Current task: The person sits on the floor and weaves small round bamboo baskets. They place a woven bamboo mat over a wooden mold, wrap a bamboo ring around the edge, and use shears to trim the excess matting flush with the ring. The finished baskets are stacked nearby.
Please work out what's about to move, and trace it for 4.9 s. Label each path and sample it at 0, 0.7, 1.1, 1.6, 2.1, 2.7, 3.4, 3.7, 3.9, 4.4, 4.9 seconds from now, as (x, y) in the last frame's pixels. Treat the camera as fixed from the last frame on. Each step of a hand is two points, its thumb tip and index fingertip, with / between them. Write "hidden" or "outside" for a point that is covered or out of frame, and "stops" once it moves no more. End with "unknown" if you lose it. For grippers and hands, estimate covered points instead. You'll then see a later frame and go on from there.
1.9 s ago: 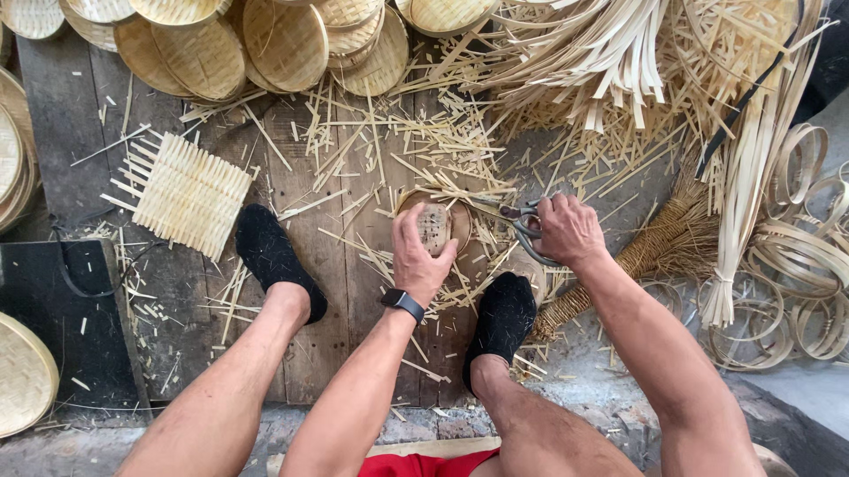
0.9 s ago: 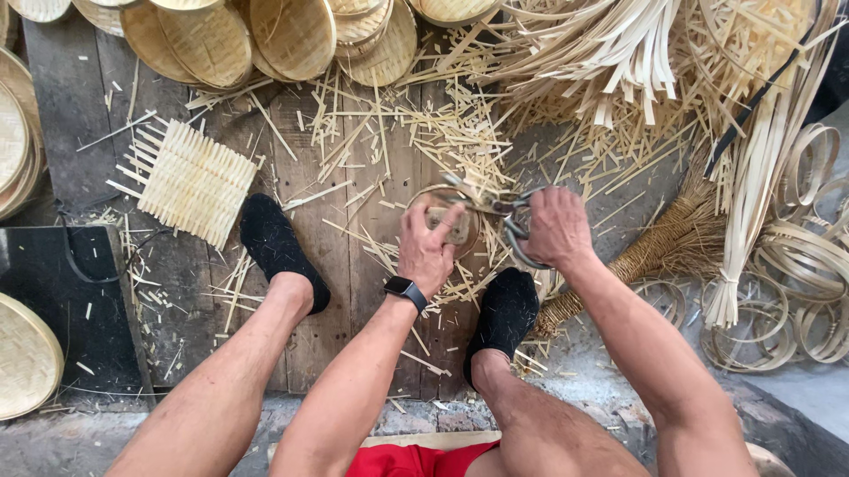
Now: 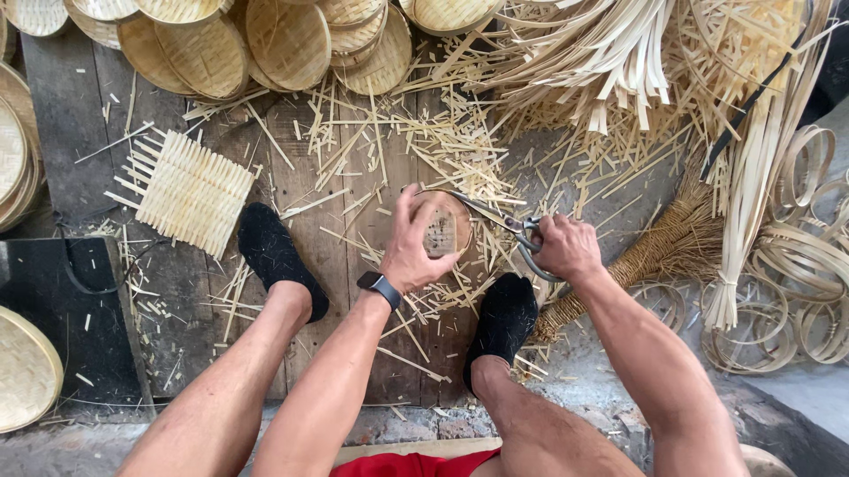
metal shears: (515, 228) (554, 204) (583, 178) stops
round wooden mold with block handle: (440, 228) (443, 234) (455, 253) (458, 218) (477, 229) (516, 224) (466, 216) (458, 209) (458, 205) (456, 202) hidden
small round bamboo basket: (438, 225) (442, 231) (456, 248) (457, 226) (464, 212) (423, 205) hidden hidden hidden hidden hidden
woven bamboo mat: (195, 193) (195, 193) (195, 193) (195, 193) (195, 193) (195, 193) (195, 193) (195, 193) (183, 175) (174, 181) (461, 219)
left hand: (454, 258)/(441, 199) (424, 200)/(415, 197) (445, 213)/(443, 206) (427, 229)/(436, 226) (445, 224)/(443, 214) (407, 150)/(412, 168) (447, 187)/(447, 187) (283, 165)/(275, 138) (255, 185)/(200, 167) (139, 160)/(141, 158) (470, 286)/(475, 262)
right hand: (540, 238)/(549, 235) (537, 239)/(566, 214) (481, 232)/(482, 232) (490, 228)/(489, 233) (488, 226)/(503, 216) (531, 229)/(522, 209) (492, 201)/(475, 197) (480, 211)/(476, 198) (486, 212)/(484, 218) (505, 206)/(496, 209) (493, 215)/(496, 211)

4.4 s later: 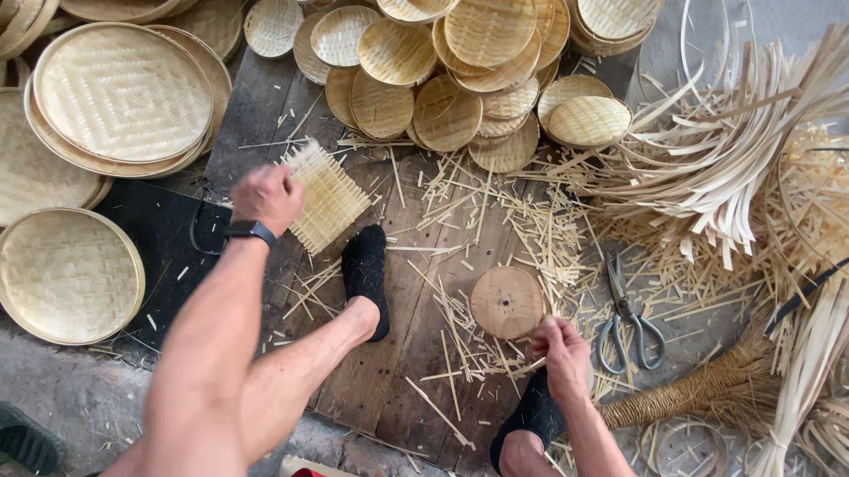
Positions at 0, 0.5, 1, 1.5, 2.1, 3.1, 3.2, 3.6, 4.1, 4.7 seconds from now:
woven bamboo mat: (318, 199) (519, 315) (506, 309) (504, 309) (491, 293) stops
thin bamboo ring: (670, 476) (670, 476) (670, 476) (670, 476) (670, 476) (581, 427) (555, 416) (517, 402) (506, 324) (499, 355)
left hand: (294, 175)/(295, 173) (506, 376)/(518, 357) (468, 300)/(461, 292) (485, 344)/(479, 336) (479, 330)/(478, 332) (608, 372)/(603, 370) (577, 348)/(565, 359) (514, 298)/(502, 348) (479, 265)/(485, 286) (501, 295)/(483, 309)
right hand: (550, 321)/(539, 322) (538, 325)/(540, 323) (530, 319)/(535, 316) (532, 323)/(539, 324) (627, 359)/(622, 359) (636, 397)/(651, 393) (594, 381)/(607, 375) (519, 356)/(528, 354) (581, 322)/(549, 324) (553, 320)/(544, 346)

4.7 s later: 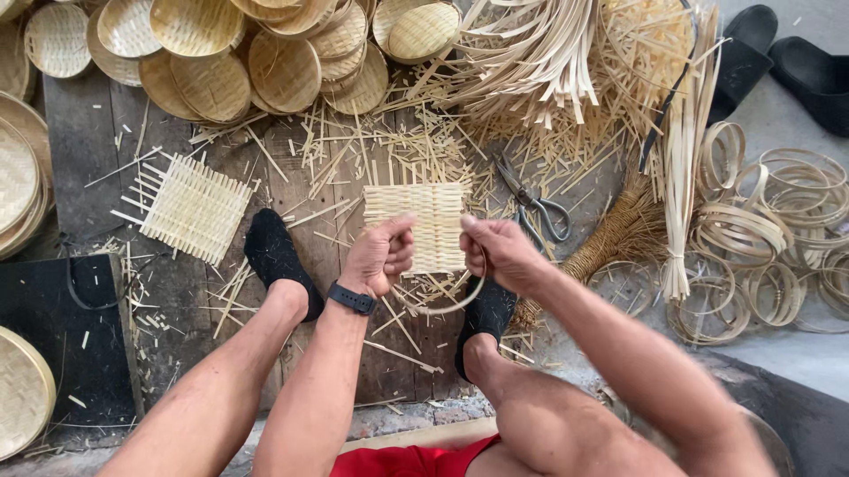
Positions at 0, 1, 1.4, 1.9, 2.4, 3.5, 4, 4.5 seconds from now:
thin bamboo ring: (438, 272) (415, 228) (416, 227) (414, 228) (421, 230) (420, 225) stops
left hand: (409, 217)/(399, 238) (381, 219)/(374, 218) (381, 223)/(372, 220) (377, 222)/(372, 219) (421, 204)/(419, 194) (419, 186)/(416, 184) (414, 185)/(412, 184) (416, 182)/(410, 192)
right hand: (464, 217)/(466, 245) (450, 216)/(453, 213) (449, 216)/(453, 213) (444, 217)/(449, 212) (411, 258)/(410, 280) (415, 252)/(414, 258) (424, 251)/(416, 257) (440, 194)/(449, 212)

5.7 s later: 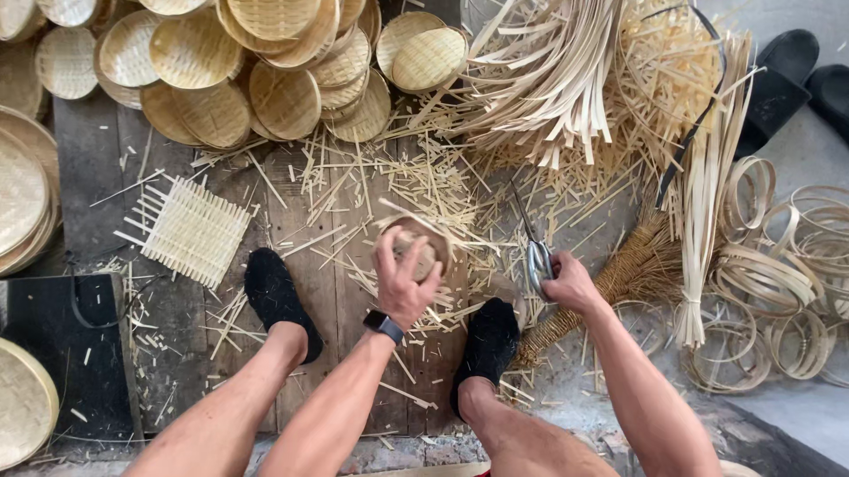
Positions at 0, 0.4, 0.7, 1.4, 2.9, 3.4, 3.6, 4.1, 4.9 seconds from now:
metal shears: (535, 252) (511, 280) (498, 278) (498, 253) (501, 241) (500, 236) (491, 234) (498, 238) (500, 238)
round wooden mold with block handle: (415, 252) (430, 246) (429, 248) (432, 251) (430, 247) (429, 242) (435, 243) (432, 243) (438, 253)
woven bamboo mat: (413, 248) (430, 241) (429, 242) (432, 242) (430, 242) (428, 237) (433, 238) (431, 239) (437, 250)
left hand: (438, 265)/(423, 239) (448, 266)/(445, 244) (444, 276)/(449, 250) (441, 268)/(418, 231) (440, 272)/(448, 244) (446, 268)/(425, 229) (440, 270)/(436, 233) (438, 270)/(438, 233) (442, 278)/(455, 266)
right hand: (542, 281)/(551, 265) (481, 296)/(491, 299) (480, 299)/(498, 304) (508, 269)/(533, 256) (522, 248)/(534, 242) (510, 253)/(538, 240) (519, 252)/(527, 238) (525, 246)/(535, 242) (519, 252)/(535, 242)

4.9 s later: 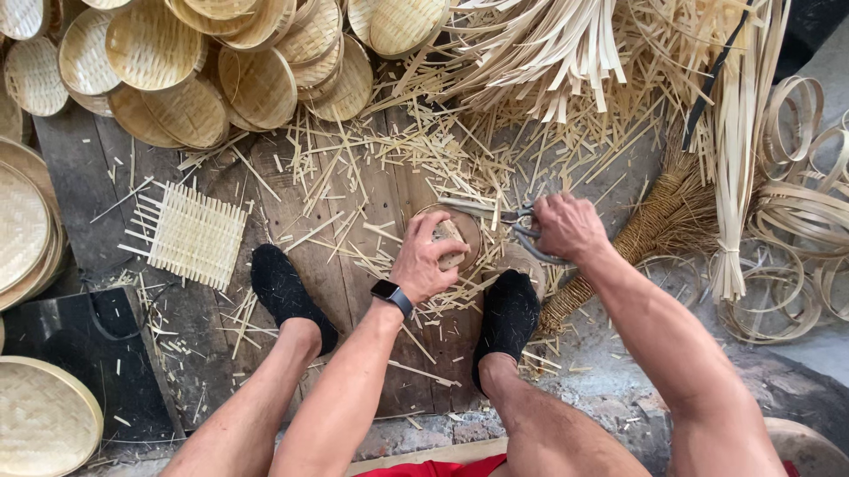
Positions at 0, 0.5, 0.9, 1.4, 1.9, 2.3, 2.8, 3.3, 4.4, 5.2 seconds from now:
metal shears: (509, 216) (580, 174) stops
round wooden mold with block handle: (444, 240) (448, 251) (469, 256) (462, 244) (458, 231) (456, 233) (484, 245) (495, 240) (458, 212) (454, 206)
woven bamboo mat: (443, 237) (448, 249) (467, 250) (465, 250) (462, 236) (458, 239) (470, 230) (368, 187) hidden hidden
left hand: (452, 266)/(464, 251) (432, 226)/(431, 226) (442, 237)/(444, 228) (432, 222)/(434, 215) (431, 240)/(438, 233) (433, 245)/(442, 245) (458, 222)/(460, 210) (315, 155)/(345, 157) (258, 240)/(219, 230) (248, 236)/(217, 234)
right hand: (532, 227)/(549, 214) (497, 241)/(503, 219) (494, 237)/(490, 230) (496, 239)/(494, 238) (493, 237)/(491, 238) (483, 247)/(483, 250) (469, 252)/(489, 238) (507, 242)/(497, 231) (503, 220)/(496, 231) (501, 217)/(492, 223)

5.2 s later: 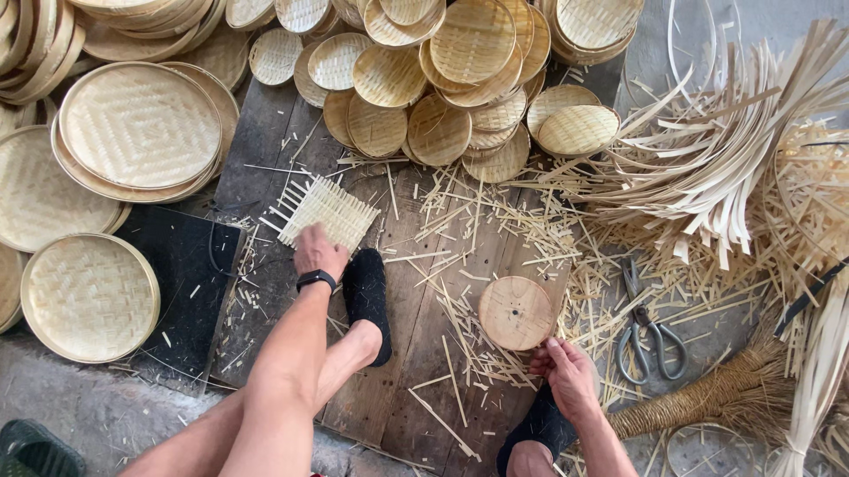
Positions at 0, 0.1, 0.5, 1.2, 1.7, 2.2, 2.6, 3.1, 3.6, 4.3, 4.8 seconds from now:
woven bamboo mat with long protruding strips: (328, 220) (329, 222) (315, 212) (512, 329) (513, 328) (515, 330) (517, 328) (514, 328) (515, 334) stops
left hand: (341, 247)/(319, 233) (336, 244)/(302, 249) (309, 233)/(301, 239) (480, 324)/(474, 316) (483, 326)/(472, 313) (508, 332)/(543, 324) (499, 344)/(560, 324) (508, 333)/(555, 320) (505, 340)/(548, 301) (475, 323)/(471, 314) (475, 311)/(456, 284)
right hand: (554, 342)/(542, 344) (552, 343)/(540, 345) (555, 341)/(544, 342) (546, 344)/(553, 335) (545, 344)/(553, 336) (547, 347)/(566, 338) (538, 371)/(555, 358) (529, 369)/(549, 356) (544, 350)/(553, 351) (541, 348)/(544, 347) outside

